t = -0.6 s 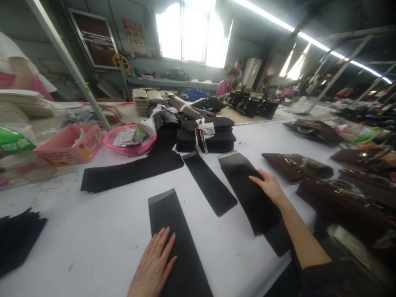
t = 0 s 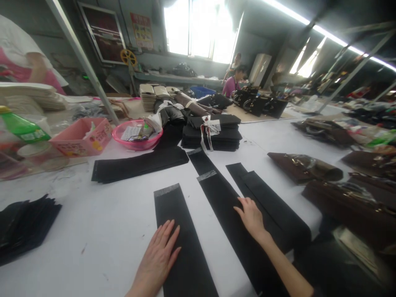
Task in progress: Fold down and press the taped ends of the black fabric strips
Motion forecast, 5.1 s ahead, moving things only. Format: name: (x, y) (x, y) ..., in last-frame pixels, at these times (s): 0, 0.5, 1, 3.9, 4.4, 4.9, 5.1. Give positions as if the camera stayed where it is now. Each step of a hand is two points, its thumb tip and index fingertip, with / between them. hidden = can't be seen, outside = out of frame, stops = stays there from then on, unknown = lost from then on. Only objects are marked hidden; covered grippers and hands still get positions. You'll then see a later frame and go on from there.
black fabric strip with taped end: (184, 244) (184, 244) (184, 244) (184, 244) (184, 244) (167, 220) (167, 216)
black fabric strip: hidden hidden hidden (167, 256) (175, 246) (175, 229) (174, 226)
stack of taped black fabric strips: (235, 223) (234, 209) stops
left hand: (177, 246)/(181, 228) (177, 246)/(180, 227) (177, 246)/(181, 228) (142, 211)/(145, 200) (162, 218)/(165, 210) (156, 204)/(156, 214) (157, 202)/(156, 212)
right hand: (236, 206)/(236, 200) (233, 214)/(235, 205) (235, 210)/(236, 214) unknown

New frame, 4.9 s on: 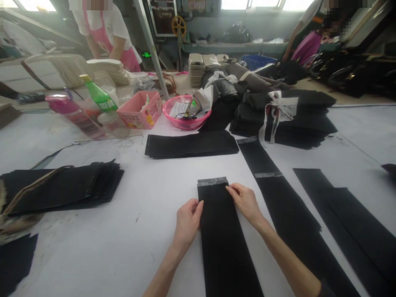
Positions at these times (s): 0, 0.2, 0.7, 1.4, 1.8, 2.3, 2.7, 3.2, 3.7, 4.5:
black fabric strip with taped end: (225, 239) (224, 235) (223, 229) (223, 230) (223, 228) (221, 226) stops
black fabric strip: (225, 243) (224, 236) (222, 227) (222, 227) (222, 225) (221, 222) (221, 222) stops
left hand: (204, 201)/(202, 212) (205, 199)/(202, 209) (204, 196)/(201, 209) (202, 195)/(200, 210) (203, 194)/(200, 209) (203, 194)/(200, 209) (203, 194)/(200, 209) (202, 194)/(200, 209) (202, 195)/(200, 209) (200, 189)/(198, 199)

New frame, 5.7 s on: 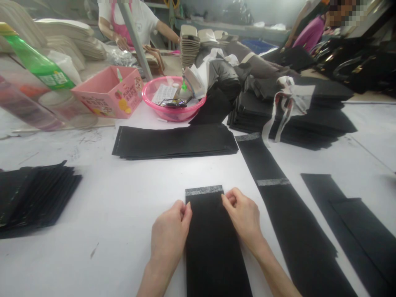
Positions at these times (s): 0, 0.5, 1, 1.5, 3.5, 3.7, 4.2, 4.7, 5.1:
black fabric strip with taped end: (213, 243) (213, 244) (213, 246) (214, 256) (213, 220) (217, 259) (219, 284) (222, 292) (222, 295)
black fabric strip: (213, 246) (213, 246) (213, 249) (214, 259) (213, 221) (217, 261) (219, 286) (222, 292) (222, 295)
left hand: (188, 205)/(185, 219) (187, 205)/(184, 219) (188, 205)/(184, 218) (187, 206)/(183, 213) (195, 197)/(197, 201) (194, 199)/(196, 199) (197, 199)/(200, 193) (199, 200)/(201, 198) (200, 203)/(204, 195)
right hand: (225, 196)/(227, 203) (225, 196)/(227, 203) (225, 196)/(228, 203) (226, 197)/(226, 196) (210, 195)/(210, 189) (211, 193)/(211, 190) (212, 192)/(208, 187) (210, 195)/(208, 195) (211, 197)/(206, 196)

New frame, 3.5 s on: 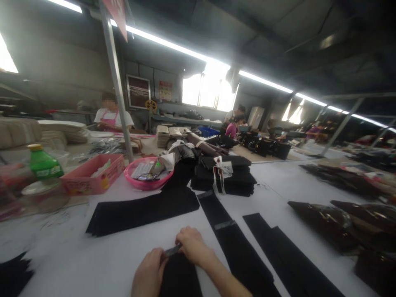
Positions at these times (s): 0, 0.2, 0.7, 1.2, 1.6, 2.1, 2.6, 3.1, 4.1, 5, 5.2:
black fabric strip with taped end: (181, 278) outside outside outside outside outside outside outside outside outside outside
black fabric strip: (181, 280) outside outside outside outside outside outside outside outside outside outside
left hand: (165, 257)/(166, 262) (164, 257)/(166, 257) (167, 258)/(169, 250) (168, 258)/(170, 256) (169, 261)/(172, 252) (171, 261)/(174, 254) (171, 263)/(176, 250) (171, 262)/(178, 249) (172, 261)/(182, 246) (172, 260)/(183, 246) (165, 259)/(173, 248)
right hand: (178, 251)/(177, 246) (178, 249)/(178, 245) (179, 247)/(176, 243) (177, 250)/(176, 252) (178, 251)/(174, 253) (180, 250)/(175, 251) (182, 249)/(178, 250) (185, 247)/(182, 246) (191, 246)/(185, 246) (195, 246)/(187, 244) (189, 245)/(185, 240)

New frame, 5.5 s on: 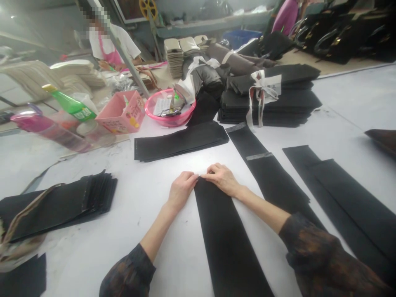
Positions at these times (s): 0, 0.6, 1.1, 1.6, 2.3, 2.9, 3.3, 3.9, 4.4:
black fabric strip with taped end: (228, 239) (227, 237) (227, 237) (228, 240) (228, 241) (230, 251) (230, 254) (224, 277) (232, 294)
black fabric strip: (228, 239) (227, 237) (227, 237) (228, 240) (228, 241) (230, 251) (230, 254) (224, 277) (232, 294)
left hand: (197, 181)/(199, 177) (194, 183)/(198, 179) (193, 184)/(196, 179) (193, 185)/(197, 178) (191, 186)/(195, 181) (189, 186)/(193, 183) (199, 191)/(202, 186) (198, 215)/(201, 216) (179, 230)/(175, 212)
right hand: (206, 180)/(202, 177) (208, 179)/(199, 177) (207, 179)/(198, 177) (207, 179)/(199, 176) (218, 176)/(213, 173) (207, 176)/(211, 174) (210, 186)/(209, 188) (211, 210)/(209, 215) (210, 215)/(207, 221)

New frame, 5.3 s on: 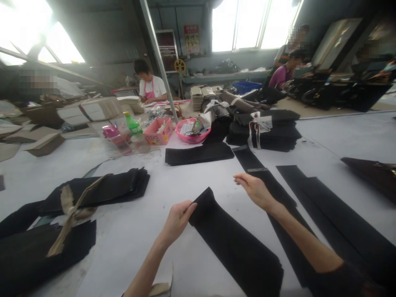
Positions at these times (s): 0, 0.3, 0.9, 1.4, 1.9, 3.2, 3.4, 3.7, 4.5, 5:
black fabric strip with taped end: (235, 243) (240, 246) (240, 250) (239, 250) (239, 246) (204, 155) (199, 151) (198, 154) (192, 152) (196, 153)
black fabric strip: (235, 243) (240, 246) (240, 250) (239, 250) (239, 246) (204, 155) (199, 151) (198, 154) (192, 152) (196, 153)
left hand: (195, 205)/(186, 217) (201, 205)/(195, 217) (202, 204)/(206, 211) (196, 209)/(199, 217) (180, 204)/(178, 198) (170, 152)/(170, 156) (170, 149)/(167, 152) (168, 154)/(164, 156) (163, 154)/(165, 152) (162, 160)/(164, 157)
right hand: (240, 179)/(235, 178) (215, 192)/(211, 187) (212, 197)/(209, 200) (216, 198)/(212, 201) (215, 194)/(212, 197) (228, 146)/(229, 147) (218, 141)/(220, 142) (218, 142)/(220, 142) (172, 159)/(175, 150) (178, 154)/(179, 155)

